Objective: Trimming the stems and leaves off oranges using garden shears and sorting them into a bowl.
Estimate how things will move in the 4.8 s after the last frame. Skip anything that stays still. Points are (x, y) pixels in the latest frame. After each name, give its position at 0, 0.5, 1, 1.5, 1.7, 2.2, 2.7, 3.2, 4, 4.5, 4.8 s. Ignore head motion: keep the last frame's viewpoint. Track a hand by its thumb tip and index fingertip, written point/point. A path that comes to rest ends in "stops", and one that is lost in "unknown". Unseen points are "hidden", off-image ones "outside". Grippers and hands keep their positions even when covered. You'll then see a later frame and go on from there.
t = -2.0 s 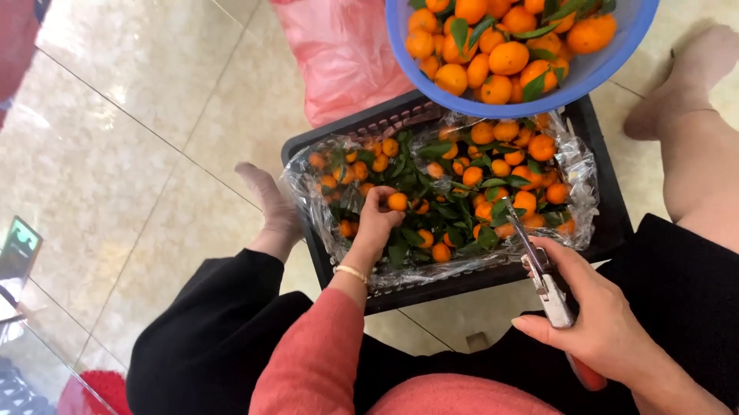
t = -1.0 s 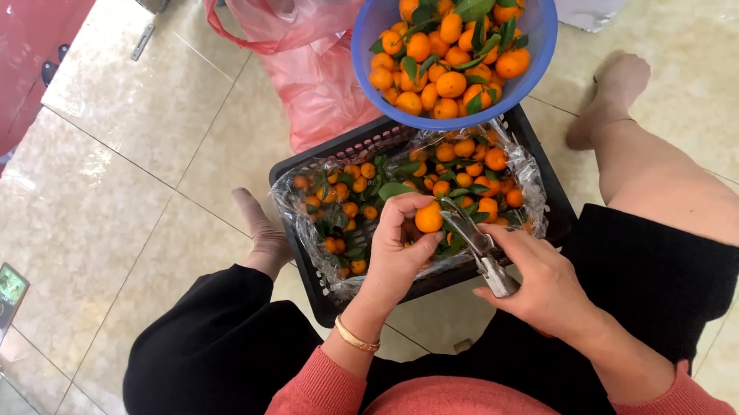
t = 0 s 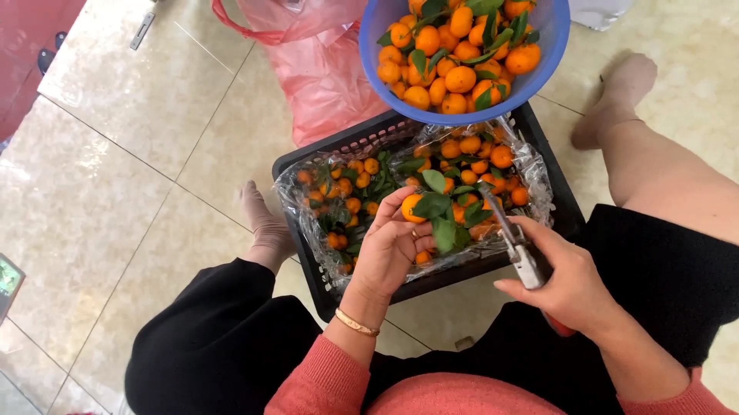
red-handled garden shears: (522, 256) (501, 276) (489, 274) (488, 268) (525, 255) (529, 256) (548, 251) (537, 259) (524, 263) stops
small orange with leaves: (415, 209) (404, 215) (419, 219) (415, 215) (419, 212) (421, 171) hidden hidden hidden (467, 27) (467, 27)
left hand: (409, 229)/(412, 190) (403, 232)/(400, 206) (423, 234)/(421, 207) (421, 233)/(416, 202) (421, 229)/(414, 193) (415, 174)/(414, 159) (376, 162)/(382, 165) (381, 229)/(379, 229) (364, 218)/(366, 211) (384, 202)/(395, 185) (401, 210)/(400, 188)
right hand: (504, 290)/(511, 222) (499, 311)/(490, 243) (483, 308)/(480, 244) (478, 304)/(482, 243) (498, 283)/(499, 230) (510, 284)/(504, 238) (523, 282)/(513, 224) (515, 293)/(505, 230) (506, 296)/(497, 237) stops

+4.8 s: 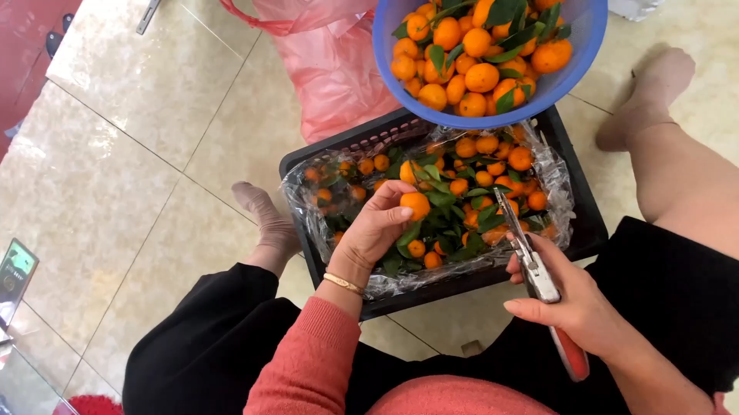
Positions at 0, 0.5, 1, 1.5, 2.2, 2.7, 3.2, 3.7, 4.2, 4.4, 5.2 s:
red-handled garden shears: (538, 277) (538, 277) (537, 281) (566, 224) (589, 229) (584, 233) (585, 232) (551, 251) (554, 254) (553, 253) (542, 256)
leafy bunch of oranges: (417, 194) (422, 200) (417, 223) (464, 244) (521, 227) (487, 220) stops
left hand: (409, 214)/(408, 191) (405, 204)/(407, 189) (382, 239)/(390, 225) (421, 266)/(431, 250) (430, 248)/(434, 248) (365, 252)/(362, 254) (377, 262)/(372, 254) (397, 224)/(408, 195) (383, 201)/(418, 206) (392, 201)/(419, 203) (383, 195)/(405, 192)
right hand: (513, 310)/(511, 244) (514, 313)/(515, 244) (514, 315)/(512, 249) (523, 252)/(532, 215) (548, 255)/(575, 203) (555, 260)/(569, 198) (551, 264)/(560, 198) (519, 279)/(525, 210) (522, 285)/(527, 216) (523, 285)/(526, 217) (511, 289)/(516, 224)

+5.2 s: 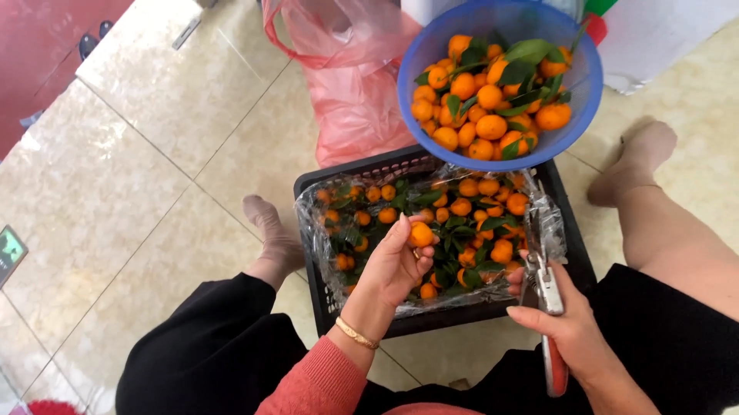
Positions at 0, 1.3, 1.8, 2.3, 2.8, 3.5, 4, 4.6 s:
red-handled garden shears: (545, 288) (545, 300) (539, 297) (536, 295) (537, 301) (539, 301) (537, 302) (532, 304)
small leafless orange: (420, 234) (459, 124) stops
small leafless orange: hidden hidden hidden (399, 224) (430, 235) (411, 254) stops
left hand: (401, 216)/(421, 216) (378, 238)/(373, 242) (366, 250)/(366, 246) (396, 232)/(393, 212) (428, 253)/(413, 201) (342, 226)/(348, 213) (339, 219)/(335, 216) (381, 230)/(378, 201)
right hand: (516, 317)/(522, 257) (517, 330)/(519, 262) (512, 324)/(512, 262) (510, 325)/(510, 260) (508, 330)/(513, 266) (511, 331)/(513, 265) (509, 329)/(510, 264) (507, 333)/(507, 270)

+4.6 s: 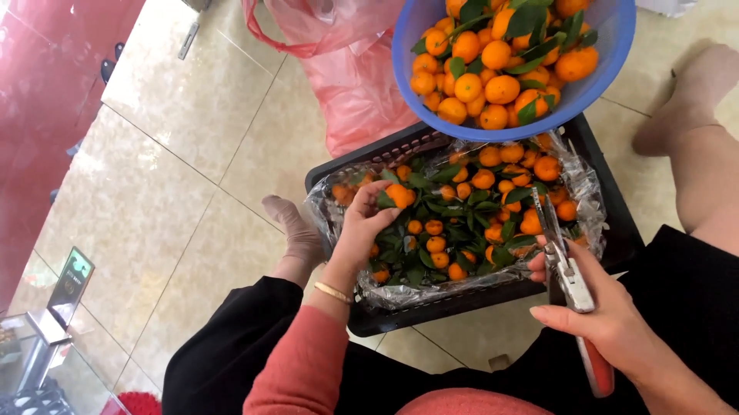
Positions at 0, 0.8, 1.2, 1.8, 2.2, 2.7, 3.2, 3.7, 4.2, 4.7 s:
red-handled garden shears: (570, 282) (567, 281) (553, 295) (528, 294) (529, 291) (534, 290) (547, 288) (582, 277) (607, 280) (584, 275)
orange with stem and leaves: (397, 196) (425, 203) (442, 208) (455, 226) (460, 233) (459, 226) (471, 222) (461, 107) (473, 12) (473, 12)
left hand: (395, 215)/(390, 184) (401, 202)/(426, 190) (433, 226)/(432, 189) (467, 251)/(457, 208) (471, 255)/(465, 216) (469, 247)/(423, 192) (475, 243)/(461, 208) (443, 100)/(459, 80) (408, 186)/(413, 193) (378, 194)/(363, 188)
right hand: (543, 316)/(539, 246) (539, 317)/(536, 248) (527, 328)/(527, 250) (522, 323)/(520, 256) (523, 324)/(522, 256) (524, 324)/(534, 256) (528, 323)/(541, 257) (551, 310)/(558, 255) (571, 312)/(574, 238) (554, 309)/(553, 240)

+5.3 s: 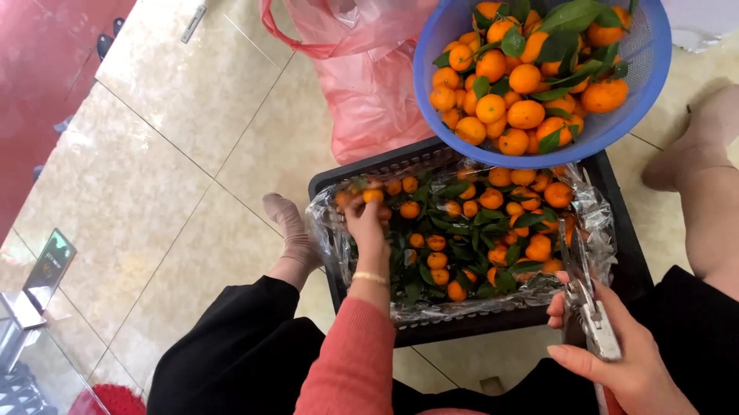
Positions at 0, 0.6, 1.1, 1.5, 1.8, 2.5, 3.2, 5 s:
red-handled garden shears: (591, 323) (589, 323) (580, 324) (576, 329) (577, 337) (581, 345) (597, 355) (714, 339)
small leafless orange: (373, 196) (429, 253) (455, 283) (473, 270) (475, 264) (470, 240) (482, 226) hidden
left hand: (372, 201)/(365, 196) (416, 249)/(407, 207) (477, 292)/(466, 240) (479, 283)/(467, 230) (489, 277)/(466, 226) (480, 255)/(462, 216) (474, 239)/(459, 192) (398, 215)/(393, 205)
right hand: (559, 355)/(558, 282) (556, 353)/(558, 284) (547, 355)/(550, 284) (543, 360)/(548, 288) (541, 366)/(545, 290) (542, 376)/(550, 293) (557, 384)/(563, 298) (673, 413)/(710, 295)

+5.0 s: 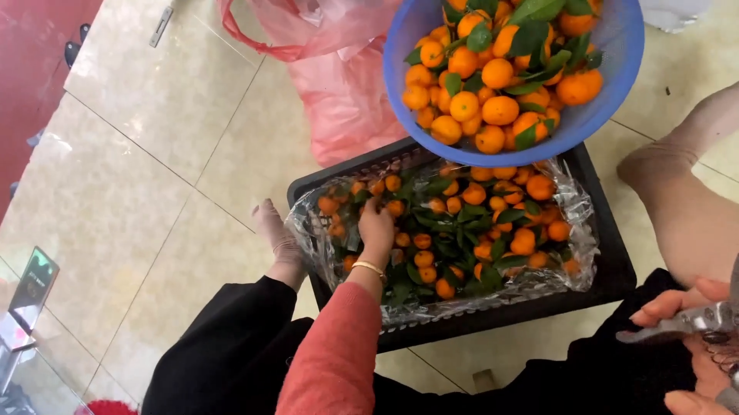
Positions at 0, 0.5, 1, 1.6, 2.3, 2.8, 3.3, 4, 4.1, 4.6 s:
red-handled garden shears: (710, 329) (703, 332) (695, 335) (677, 362) (653, 359) (651, 359) (652, 357) (633, 357) (627, 358) (641, 391)
orange with a tiny leaf: hidden hidden (385, 199) (457, 222) (475, 214) (478, 216) (464, 208) (460, 145) (467, 95) (486, 40)
left hand: (385, 209)/(381, 199) (384, 204)/(373, 198) (380, 209)/(375, 201) (457, 269)/(454, 214) (483, 263)/(480, 208) (481, 257)/(483, 218) (452, 238)/(459, 190) (462, 130)/(464, 124) (469, 72)/(472, 65) (407, 193)/(412, 203)

